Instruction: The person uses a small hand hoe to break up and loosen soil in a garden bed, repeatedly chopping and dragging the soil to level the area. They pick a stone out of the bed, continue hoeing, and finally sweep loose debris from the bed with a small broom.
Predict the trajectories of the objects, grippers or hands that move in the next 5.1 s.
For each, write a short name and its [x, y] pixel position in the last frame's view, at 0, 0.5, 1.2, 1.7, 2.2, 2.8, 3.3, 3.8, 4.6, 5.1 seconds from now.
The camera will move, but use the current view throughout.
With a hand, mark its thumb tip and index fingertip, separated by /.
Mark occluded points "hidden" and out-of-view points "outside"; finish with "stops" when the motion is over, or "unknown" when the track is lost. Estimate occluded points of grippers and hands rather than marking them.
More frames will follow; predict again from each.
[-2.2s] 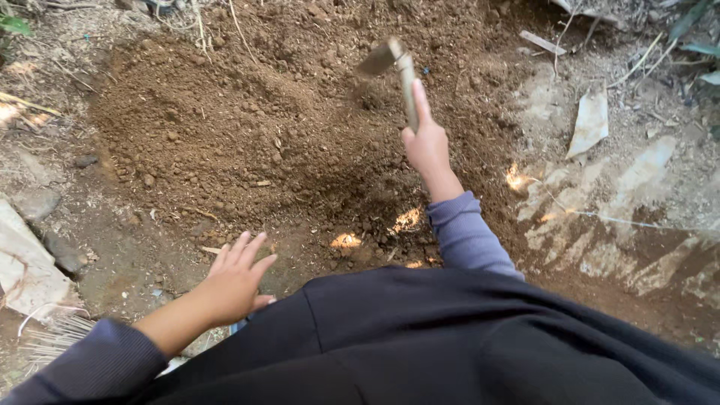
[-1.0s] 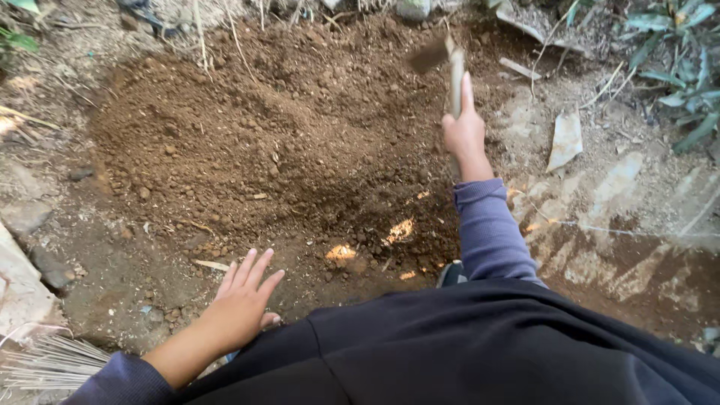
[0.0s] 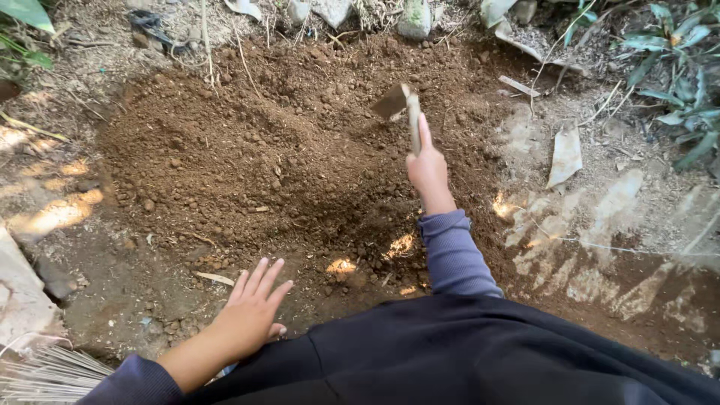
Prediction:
small hand hoe with wooden handle: [414, 126] [419, 141] [415, 141] [392, 159] [405, 148] [396, 137] [440, 161] [368, 208] stops
left hand: [281, 333]/[289, 281] [285, 331]/[296, 280] [281, 332]/[292, 281] [279, 338]/[291, 285] [279, 336]/[289, 284] [285, 331]/[294, 280] [272, 334]/[280, 280] [276, 338]/[285, 285] [269, 309]/[278, 279] [277, 310]/[283, 280]
right hand: [416, 155]/[431, 113] [415, 169]/[431, 128] [408, 169]/[424, 128] [387, 195]/[403, 157] [397, 182]/[416, 146] [406, 167]/[407, 158] [468, 186]/[445, 165] [401, 183]/[391, 171] [380, 123]/[387, 121] [380, 117]/[382, 117]

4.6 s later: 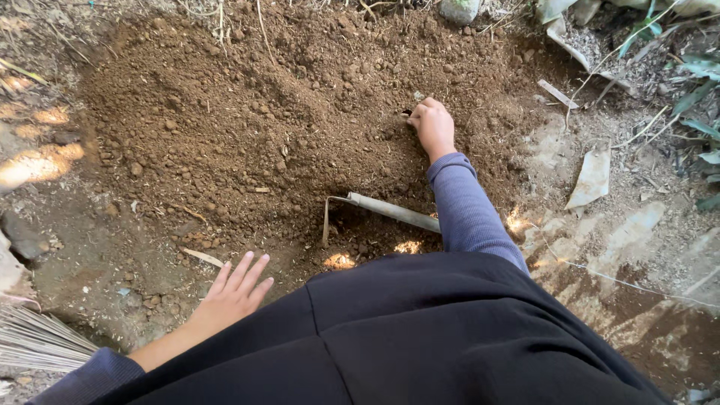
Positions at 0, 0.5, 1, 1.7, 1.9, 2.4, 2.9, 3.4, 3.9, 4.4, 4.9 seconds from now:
left hand: [259, 307]/[272, 275] [267, 310]/[277, 277] [257, 318]/[271, 282] [253, 307]/[275, 279] [253, 319]/[272, 279] [259, 318]/[273, 270] [258, 273]/[268, 224] [246, 220]/[236, 180] [246, 224]/[237, 187] stops
right hand: [405, 117]/[412, 117] [405, 111]/[407, 110] [396, 118]/[397, 123] [399, 136]/[399, 137] [401, 139]/[401, 138] [405, 141]/[406, 141] [404, 141]/[407, 142] [403, 138]/[405, 138] [406, 111]/[410, 109] [409, 110]/[411, 108] [412, 115]/[409, 103]

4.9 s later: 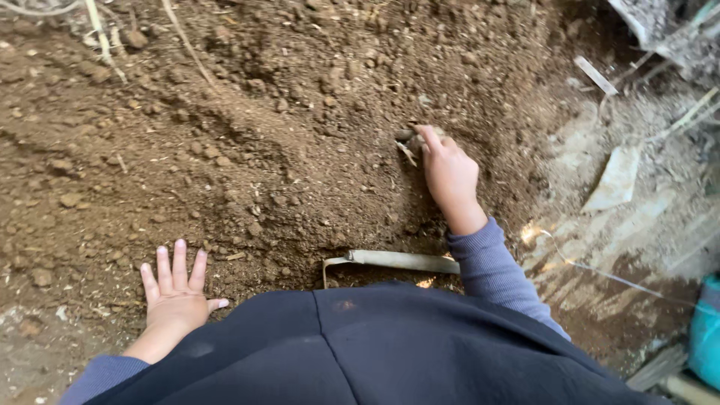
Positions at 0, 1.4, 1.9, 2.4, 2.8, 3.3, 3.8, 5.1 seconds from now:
small hand hoe with wooden handle: [385, 259] [385, 259] [385, 269] [508, 257] [423, 250] [486, 222] [379, 277] [357, 178]
left hand: [226, 301]/[200, 251] [231, 363]/[212, 320] [258, 357]/[246, 314] [298, 351]/[291, 308] [359, 331]/[346, 292] [362, 320]/[357, 288] [331, 306]/[313, 277] [306, 302]/[263, 267]
right hand: [426, 147]/[422, 130] [444, 228]/[445, 208] [408, 308]/[417, 298] [519, 276]/[519, 264] [427, 291]/[435, 278] [479, 251]/[494, 243] [374, 329]/[393, 300] [354, 216]/[368, 199]

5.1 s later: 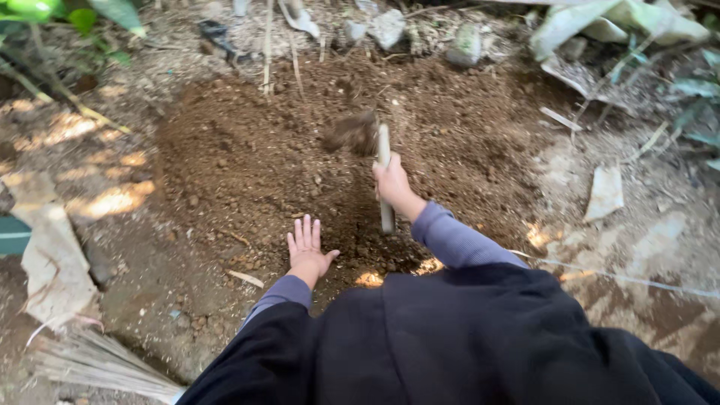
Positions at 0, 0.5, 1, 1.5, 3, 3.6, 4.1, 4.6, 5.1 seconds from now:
small hand hoe with wooden handle: [384, 155] [512, 148] [422, 204] [381, 218] [395, 198] [338, 167] [323, 181] [316, 178] [317, 164]
left hand: [340, 250]/[315, 216] [342, 252]/[316, 217] [346, 252]/[317, 216] [356, 247]/[323, 219] [245, 235]/[202, 239] [256, 236]/[203, 240] stops
right hand: [376, 156]/[386, 152] [500, 147]/[512, 147] [410, 209]/[421, 205] [370, 224]/[380, 216] [403, 210]/[408, 196] [347, 196]/[350, 171] [338, 205]/[333, 168] [334, 211]/[319, 177] [329, 207]/[326, 165]

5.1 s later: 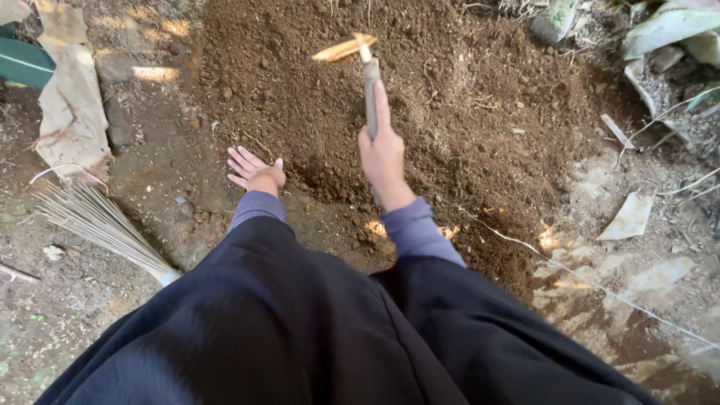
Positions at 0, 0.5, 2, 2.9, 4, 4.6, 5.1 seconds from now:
small hand hoe with wooden handle: [370, 92] [393, 118] [386, 143] [377, 151] [388, 121] [433, 110] [424, 115]
right hand: [365, 143]/[378, 97] [391, 160]/[401, 114] [401, 165]/[390, 124] [395, 168]/[376, 130] [399, 150]/[406, 103] [429, 125]/[452, 89] [416, 131]/[443, 102]

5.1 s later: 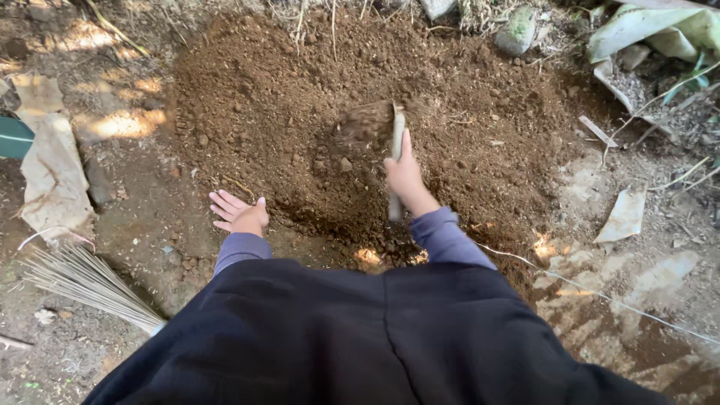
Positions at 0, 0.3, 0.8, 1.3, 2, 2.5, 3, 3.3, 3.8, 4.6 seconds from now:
small hand hoe with wooden handle: [397, 141] [435, 80] [421, 82] [410, 135] [418, 126] [375, 107] [412, 45] [402, 119] [462, 121] [477, 153]
right hand: [392, 157]/[414, 125] [410, 97]/[449, 74] [411, 126]/[439, 88] [407, 157]/[431, 118] [415, 149]/[433, 106] [379, 136]/[384, 91] [396, 99]/[422, 63] [403, 150]/[414, 108] [449, 148]/[479, 112] [465, 174]/[500, 142]

